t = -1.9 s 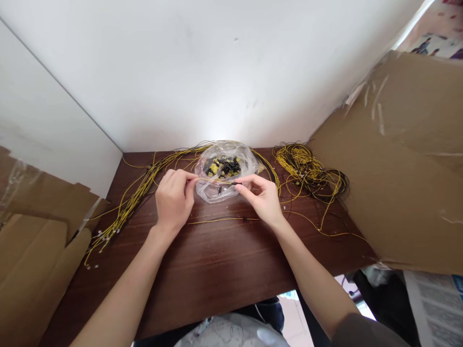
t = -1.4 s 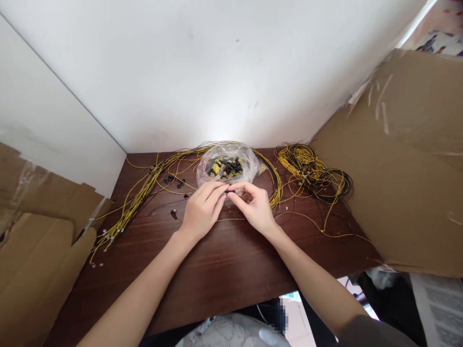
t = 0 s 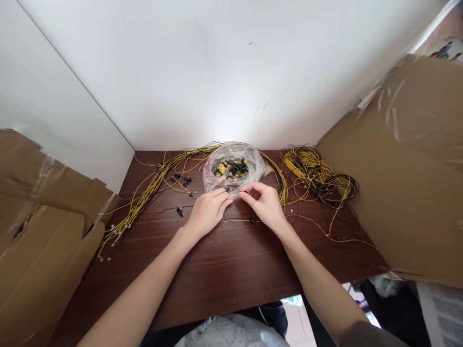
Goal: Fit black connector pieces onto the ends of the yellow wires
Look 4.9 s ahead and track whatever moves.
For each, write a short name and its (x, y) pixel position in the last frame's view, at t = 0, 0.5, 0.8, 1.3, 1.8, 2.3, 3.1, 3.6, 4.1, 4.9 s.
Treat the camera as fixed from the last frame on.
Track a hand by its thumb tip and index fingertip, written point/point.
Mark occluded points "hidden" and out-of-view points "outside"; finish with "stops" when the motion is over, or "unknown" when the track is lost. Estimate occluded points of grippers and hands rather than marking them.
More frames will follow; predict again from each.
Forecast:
yellow wire: (235, 196) (236, 195) (234, 197) (242, 189) (234, 198) (236, 196) (235, 196) (236, 197) (242, 190) (233, 197)
black connector piece: (239, 194) (237, 193) (235, 195) (251, 180) (234, 196) (238, 194) (236, 194) (235, 194) (249, 182) (234, 194)
left hand: (231, 200)/(231, 205) (234, 201)/(235, 195) (233, 201)/(233, 202) (233, 202)/(233, 203) (236, 204)/(234, 202) (235, 201)/(234, 205) (234, 202)/(234, 198) (235, 202)/(233, 206) stops
right hand: (241, 194)/(239, 192) (240, 193)/(237, 193) (238, 196)/(234, 195) (254, 183)/(250, 182) (237, 197)/(232, 197) (241, 193)/(237, 193) (240, 194)/(236, 195) (239, 196)/(234, 195) (252, 184)/(247, 183) (238, 197)/(233, 196)

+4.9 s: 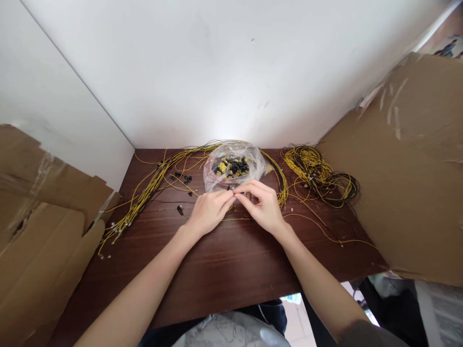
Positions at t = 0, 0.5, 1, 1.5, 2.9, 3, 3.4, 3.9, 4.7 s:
yellow wire: (234, 196) (242, 188) (235, 194) (244, 187) (205, 173) (201, 169) (209, 174) (230, 195) (228, 187)
black connector piece: (234, 193) (251, 179) (236, 192) (253, 178) (270, 170) (277, 169) (268, 170) (235, 193) (241, 186)
left hand: (234, 199)/(232, 203) (234, 199)/(231, 205) (234, 199)/(232, 202) (235, 199)/(231, 206) (109, 156)/(134, 150) (103, 155)/(122, 149) (149, 159)/(156, 151) (232, 199)/(235, 193) (220, 190)/(220, 192)
right hand: (238, 195)/(233, 195) (253, 182)/(249, 181) (239, 194)/(235, 193) (254, 181)/(251, 180) (273, 171)/(272, 169) (281, 168)/(279, 167) (270, 172)/(272, 166) (238, 195)/(234, 192) (245, 190)/(239, 185)

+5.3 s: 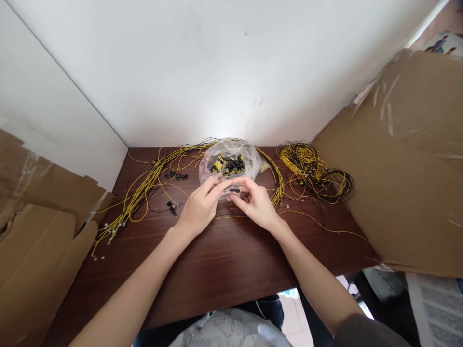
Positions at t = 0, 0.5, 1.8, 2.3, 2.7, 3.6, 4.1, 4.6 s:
yellow wire: (225, 191) (216, 179) (223, 178) (236, 180) (241, 186) (222, 189) (221, 184) (225, 184)
black connector piece: (234, 191) hidden hidden (203, 171) (207, 172) (228, 189) (234, 183) (239, 182)
right hand: (233, 196)/(229, 186) (260, 174)/(257, 167) (271, 167)/(270, 165) (276, 166)/(279, 162) (289, 169)/(298, 156) (231, 194)/(229, 189) (239, 187)/(237, 183) (240, 185)/(240, 180)

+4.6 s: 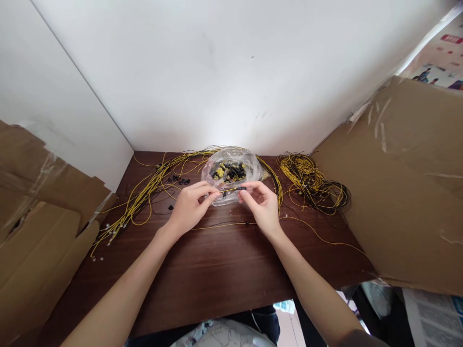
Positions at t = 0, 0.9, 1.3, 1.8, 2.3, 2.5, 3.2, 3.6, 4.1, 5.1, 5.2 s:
black connector piece: (241, 189) (231, 198) (232, 197) (233, 196) (240, 192) (241, 191) (241, 191) (232, 200) (242, 191) (237, 196) (237, 196)
left hand: (219, 194)/(221, 197) (223, 198)/(229, 194) (222, 199)/(226, 199) (224, 200)/(229, 197) (220, 197)/(223, 198) (220, 196)/(224, 196) (218, 193)/(220, 195) (228, 204)/(230, 204) (225, 200)/(229, 196) (220, 197)/(223, 200) (219, 196)/(222, 199)
right hand: (242, 192)/(242, 188) (233, 202)/(230, 198) (235, 201)/(232, 197) (235, 199)/(233, 196) (239, 196)/(238, 192) (241, 195)/(239, 192) (243, 194)/(241, 192) (234, 202)/(231, 199) (243, 195)/(240, 191) (239, 199)/(235, 197) (240, 199)/(235, 197)

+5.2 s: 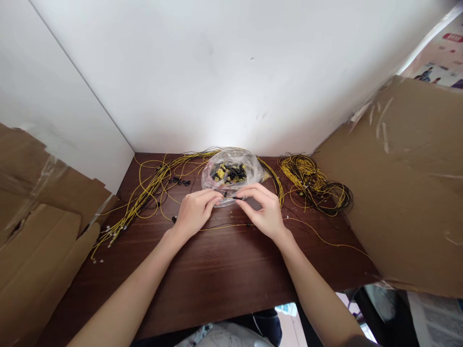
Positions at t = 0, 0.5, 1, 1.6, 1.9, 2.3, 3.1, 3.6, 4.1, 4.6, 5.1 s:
yellow wire: (226, 198) (225, 198) (218, 209) (218, 219) (221, 224) (228, 229) (227, 227) (227, 228) (225, 221) stops
black connector piece: (238, 198) (237, 198) (230, 197) (232, 199) (232, 199) (232, 200) (232, 199) (232, 199) (228, 194) (225, 193) (229, 195)
left hand: (219, 198)/(223, 200) (221, 198)/(225, 193) (229, 202)/(233, 195) (233, 202)/(234, 198) (234, 202)/(234, 199) (234, 203)/(234, 200) (235, 203)/(235, 200) (237, 206)/(237, 203) (232, 201)/(231, 194) (230, 198)/(231, 194) (234, 201)/(233, 196)
right hand: (240, 201)/(236, 198) (240, 201)/(235, 198) (236, 202)/(233, 196) (236, 201)/(234, 197) (237, 201)/(235, 199) (237, 201)/(235, 201) (239, 200)/(236, 200) (239, 201)/(235, 200) (233, 202)/(231, 204) (227, 206)/(229, 215) (236, 200)/(234, 200)

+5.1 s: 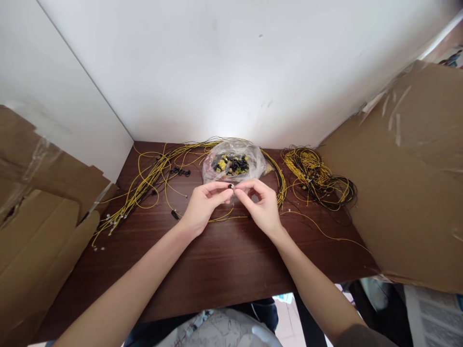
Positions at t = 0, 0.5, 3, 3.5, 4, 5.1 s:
yellow wire: (226, 214) (227, 214) (248, 204) (260, 159) (292, 210) (269, 240)
black connector piece: (230, 186) (232, 191) (202, 209) (69, 216) (170, 186) (201, 191)
left hand: (235, 192)/(234, 187) (237, 196)/(235, 192) (208, 216)/(211, 206) (110, 203)/(106, 209) (174, 191)/(173, 187) (203, 195)/(204, 194)
right hand: (238, 191)/(236, 191) (238, 192)/(235, 194) (261, 202)/(243, 185) (451, 84)/(423, 102) (459, 163)/(421, 166) (253, 162)/(241, 174)

